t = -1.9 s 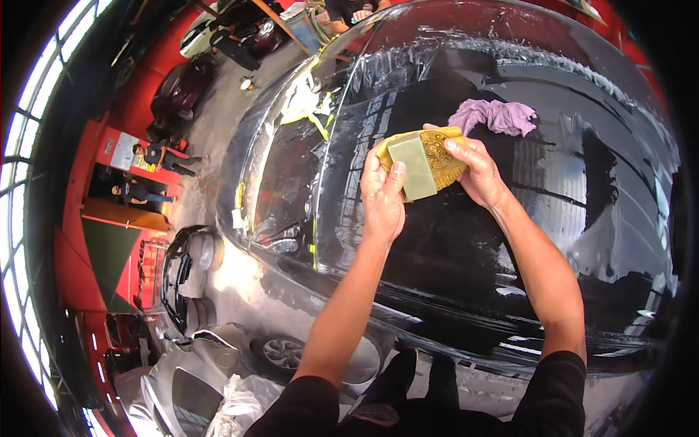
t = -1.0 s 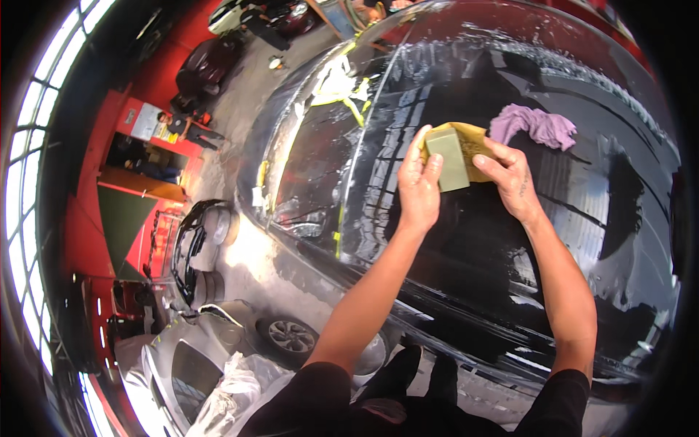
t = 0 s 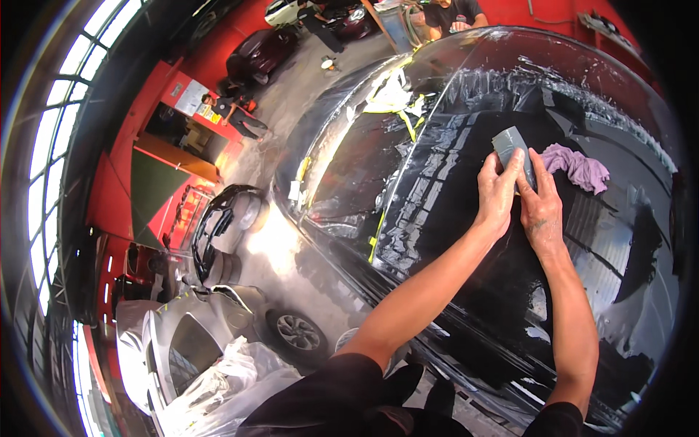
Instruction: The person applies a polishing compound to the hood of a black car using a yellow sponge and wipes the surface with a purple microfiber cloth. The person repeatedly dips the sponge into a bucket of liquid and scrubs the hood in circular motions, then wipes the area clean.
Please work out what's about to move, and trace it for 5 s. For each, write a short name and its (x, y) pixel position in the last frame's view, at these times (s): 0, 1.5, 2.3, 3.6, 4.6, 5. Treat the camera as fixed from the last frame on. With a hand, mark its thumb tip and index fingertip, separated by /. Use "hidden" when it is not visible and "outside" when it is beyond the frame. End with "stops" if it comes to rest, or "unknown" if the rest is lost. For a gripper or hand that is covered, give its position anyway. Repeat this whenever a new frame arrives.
sanding sponge block with yellow and gray sandpaper: (513, 157) (476, 145) (485, 79) (483, 79) (447, 106) (437, 153)
purple microfiber cloth: (575, 167) (571, 167) (562, 164) (588, 190) (593, 196) (601, 201)
left hand: (514, 153)/(515, 149) (479, 155)/(478, 136) (485, 88)/(485, 77) (490, 94)/(485, 83) (453, 113)/(448, 100) (443, 150)/(442, 136)
right hand: (529, 191)/(517, 163) (559, 172)/(569, 148) (551, 178)/(561, 155) (582, 208)/(585, 187) (593, 209)/(597, 188) (595, 213)/(601, 193)

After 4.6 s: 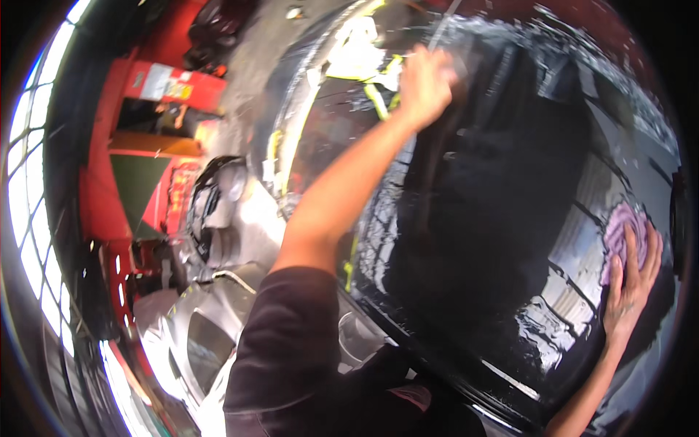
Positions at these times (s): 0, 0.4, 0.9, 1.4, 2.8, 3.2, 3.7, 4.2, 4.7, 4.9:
sanding sponge block with yellow and gray sandpaper: (442, 68) (429, 143) (431, 127) (434, 97) (469, 97) (486, 35) (498, 36) (512, 35) (526, 41) (500, 144)
purple microfiber cloth: (626, 240) (633, 253) (632, 253) (631, 253) (630, 250) (627, 243) stops
left hand: (451, 78)/(444, 60) (438, 138)/(437, 118) (440, 123)/(438, 105) (442, 97)/(440, 84) (474, 105)/(469, 86) (491, 49)/(482, 34) (500, 52)/(493, 37) (516, 50)/(507, 35) (530, 58)/(522, 42) (512, 145)/(511, 121)

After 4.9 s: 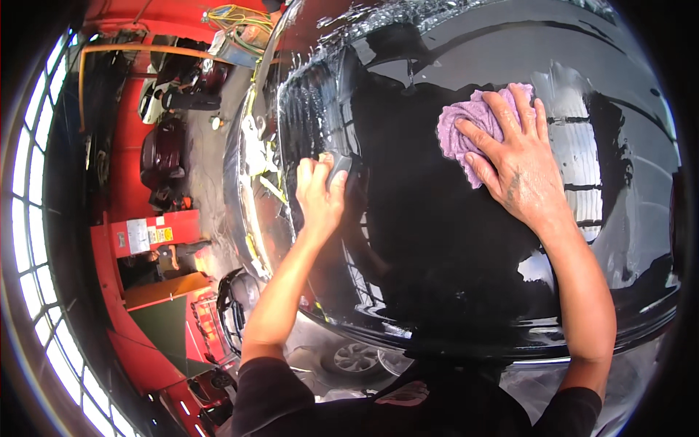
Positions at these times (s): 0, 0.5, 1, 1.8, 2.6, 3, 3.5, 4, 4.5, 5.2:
sanding sponge block with yellow and gray sandpaper: (333, 168) (339, 173) (345, 168) (327, 52) (345, 151) (344, 133) (357, 133) (363, 124) (376, 118) (357, 48)
left hand: (342, 161)/(330, 146) (345, 161)/(332, 150) (349, 162)/(339, 145) (337, 57)/(323, 52) (348, 146)/(336, 131) (353, 132)/(341, 118) (365, 134)/(353, 121) (372, 130)/(359, 114) (386, 121)/(373, 103) (383, 67)/(371, 58)
right hand: (479, 152)/(470, 122) (476, 155)/(467, 122) (476, 153)/(467, 121) (468, 156)/(456, 125) (475, 154)/(464, 122) unknown

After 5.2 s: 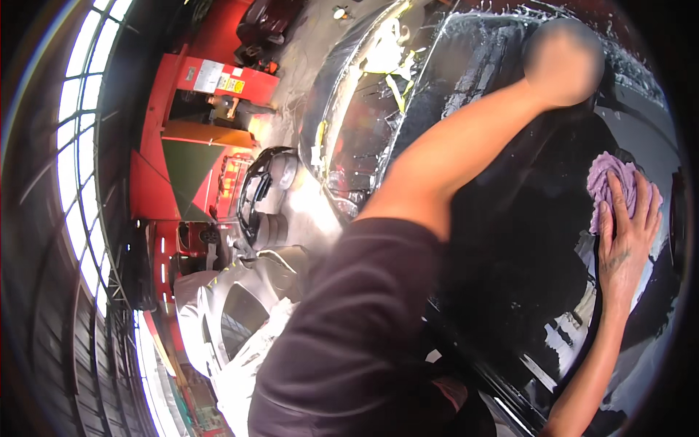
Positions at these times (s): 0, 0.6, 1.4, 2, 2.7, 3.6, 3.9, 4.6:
sanding sponge block with yellow and gray sandpaper: (575, 47) (588, 42) (556, 126) (534, 123) (551, 20) (585, 88) (597, 91) (542, 100)
left hand: (583, 79)/(579, 64) (605, 76)/(600, 63) (563, 134)/(563, 109) (540, 126)/(539, 104) (562, 33)/(552, 20) (587, 95)/(586, 77) (595, 105)/(594, 85) (547, 101)/(546, 83)

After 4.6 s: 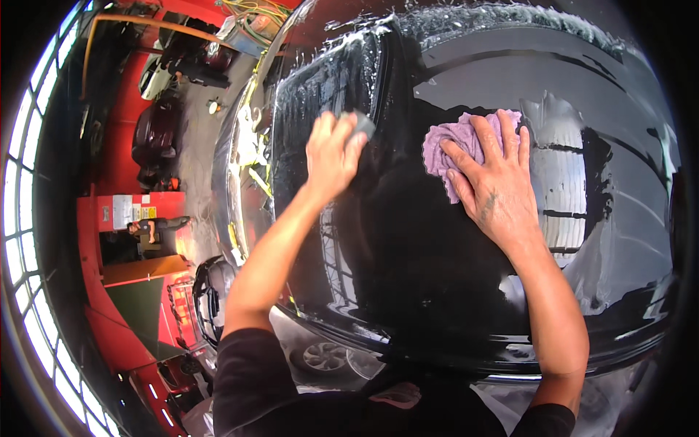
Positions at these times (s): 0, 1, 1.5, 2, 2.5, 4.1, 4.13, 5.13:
sanding sponge block with yellow and gray sandpaper: (357, 128) (426, 124) (438, 113) (433, 134) (451, 125) (402, 45) (394, 31) (460, 32)
purple microfiber cloth: (466, 147) (477, 137) (480, 137) (547, 147) (541, 136) (532, 132) stops
left hand: (361, 126)/(353, 110) (435, 129)/(430, 106) (448, 114)/(439, 97) (444, 132)/(437, 114) (456, 127)/(451, 110) (412, 62)/(397, 49) (403, 36)/(386, 27) (467, 40)/(455, 26)
right hand: (459, 172)/(452, 144) (460, 169)/(459, 147) (458, 163)/(459, 150) (534, 159)/(539, 132) (536, 149)/(532, 118) (530, 148)/(527, 117) (526, 148)/(522, 117) (523, 148)/(524, 119)

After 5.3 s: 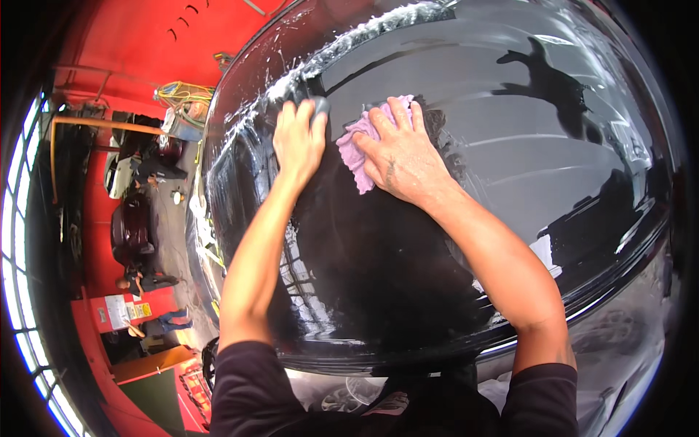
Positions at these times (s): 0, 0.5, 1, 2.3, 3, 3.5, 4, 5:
sanding sponge block with yellow and gray sandpaper: (315, 110) (302, 109) (299, 115) (296, 81) (307, 156) (301, 167) (278, 173) (295, 327)
purple microfiber cloth: (372, 139) (368, 138) (372, 140) (362, 144) (373, 140) (379, 137) (372, 142) (336, 254)
left hand: (323, 116)/(312, 106) (310, 113)/(299, 107) (307, 122)/(298, 114) (301, 82)/(290, 77) (316, 163)/(306, 149) (310, 175)/(298, 162) (287, 176)/(277, 167) (300, 328)/(280, 313)
right hand: (372, 160)/(362, 135) (368, 162)/(358, 137) (374, 158)/(363, 134) (363, 165)/(353, 142) (371, 161)/(365, 139) (381, 154)/(371, 133) (373, 165)/(364, 138) (319, 309)/(297, 283)

